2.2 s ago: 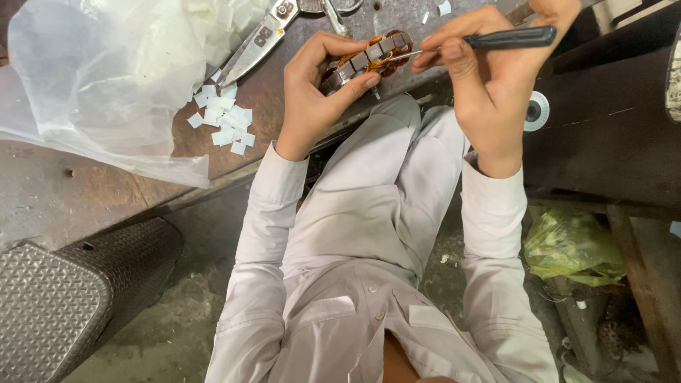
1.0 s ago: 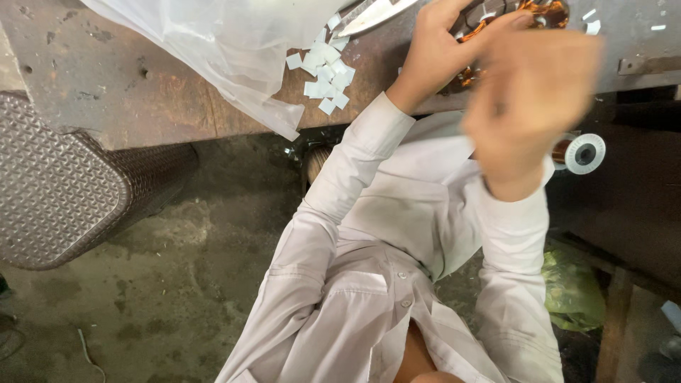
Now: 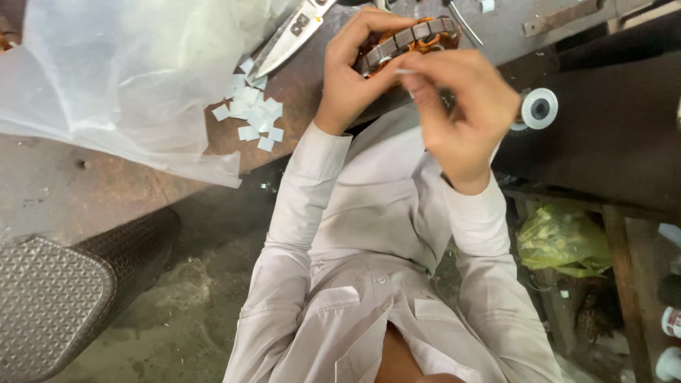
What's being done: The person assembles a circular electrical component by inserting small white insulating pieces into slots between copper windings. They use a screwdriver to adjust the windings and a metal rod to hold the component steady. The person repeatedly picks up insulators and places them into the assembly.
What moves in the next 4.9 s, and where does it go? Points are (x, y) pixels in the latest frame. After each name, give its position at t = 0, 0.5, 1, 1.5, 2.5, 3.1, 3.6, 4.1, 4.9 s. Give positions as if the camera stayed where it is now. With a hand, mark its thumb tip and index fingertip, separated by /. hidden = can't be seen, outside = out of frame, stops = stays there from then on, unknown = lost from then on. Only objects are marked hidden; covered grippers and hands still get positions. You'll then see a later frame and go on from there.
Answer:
round stator with copper windings and shaft: (408, 44) (419, 61) (421, 65) (425, 63) (406, 70) (424, 65) (423, 67) (422, 70) (422, 77)
small white insulator piece: (405, 71) (443, 71) (436, 69) (443, 65) (428, 44) (449, 77) (440, 76) stops
left hand: (416, 55)/(407, 22) (421, 80)/(426, 42) (426, 84)/(425, 48) (424, 80)/(429, 43) (424, 80)/(423, 46) (427, 86)/(426, 46) (429, 87)/(425, 53) (429, 89)/(430, 54) (434, 102)/(430, 57)
right hand: (410, 75)/(416, 63) (453, 76)/(456, 70) (442, 79)/(441, 72) (444, 70)/(438, 56) (441, 65)/(442, 38) (462, 81)/(465, 73) (452, 77)/(450, 76) (443, 80)/(455, 98) (443, 85)/(444, 92)

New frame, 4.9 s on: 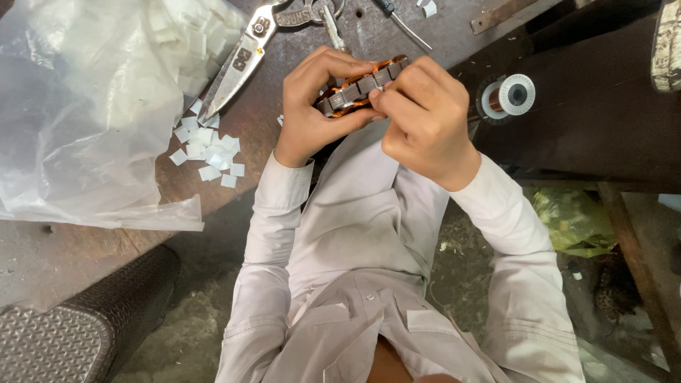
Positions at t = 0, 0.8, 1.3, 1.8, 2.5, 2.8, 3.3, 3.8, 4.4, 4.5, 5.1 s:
round stator with copper windings and shaft: (363, 87) (368, 119) (344, 109) (331, 108) (336, 95) (337, 92) (347, 84) (340, 86) (352, 93) (351, 90) (350, 85)
small white insulator piece: hidden hidden hidden hidden hidden hidden hidden hidden (381, 105) (370, 102) (360, 99)
left hand: (381, 110)/(365, 68) (384, 150)/(365, 122) (345, 131)/(331, 93) (338, 126)/(324, 93) (330, 107)/(323, 104) (329, 106)/(327, 106) (332, 99)/(321, 78) (327, 83)/(318, 71) (344, 96)/(339, 94) stops
right hand: (385, 92)/(383, 100) (362, 166)/(384, 116) (361, 127)/(375, 114) (347, 121)/(354, 114) (347, 113)/(353, 95) (354, 110)/(354, 102) (273, 173)/(258, 165) (248, 182)/(246, 181) (385, 107)/(391, 104) (378, 103)/(382, 100) (379, 109)/(366, 105)

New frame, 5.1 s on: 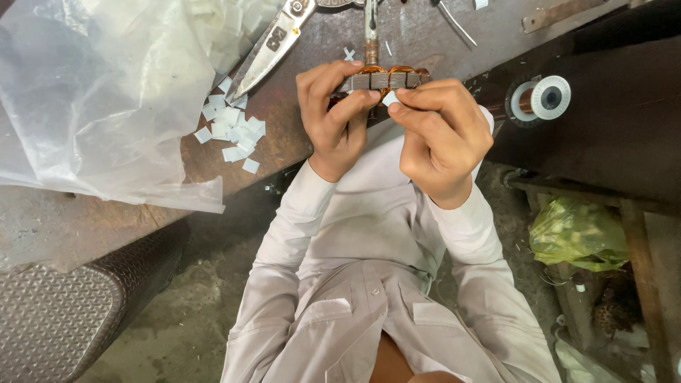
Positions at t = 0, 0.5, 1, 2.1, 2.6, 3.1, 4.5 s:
round stator with copper windings and shaft: (380, 83) (386, 82) (386, 82) (391, 83) (391, 79) (395, 88) (397, 91)
small white insulator piece: (390, 99) (405, 87) (409, 85) (410, 86) (420, 84) (419, 91) (413, 88)
left hand: (371, 95)/(371, 94) (383, 95)/(394, 90) (397, 100)/(396, 57) (392, 98)/(392, 65) (392, 91)/(391, 62) (404, 103)/(400, 68) (407, 102)/(412, 70)
right hand: (409, 111)/(397, 106) (420, 98)/(409, 96) (432, 94)/(418, 88) (412, 101)/(409, 89) (437, 105)/(428, 95) (438, 97)/(430, 95) (414, 105)/(416, 103)

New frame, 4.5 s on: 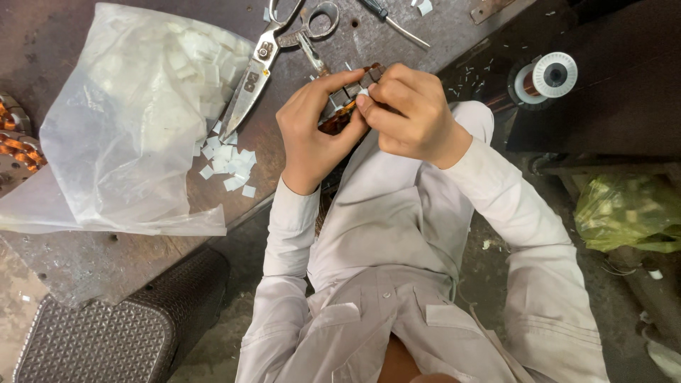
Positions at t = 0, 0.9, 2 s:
round stator with copper windings and shaft: (349, 98) (361, 110) (352, 101)
small white insulator piece: (363, 93) (374, 112) (366, 96)
left hand: (362, 106)/(356, 78) (371, 117)/(362, 93) (363, 107)/(353, 84)
right hand: (370, 107)/(366, 105) (383, 114)/(381, 114) (372, 101)/(372, 107)

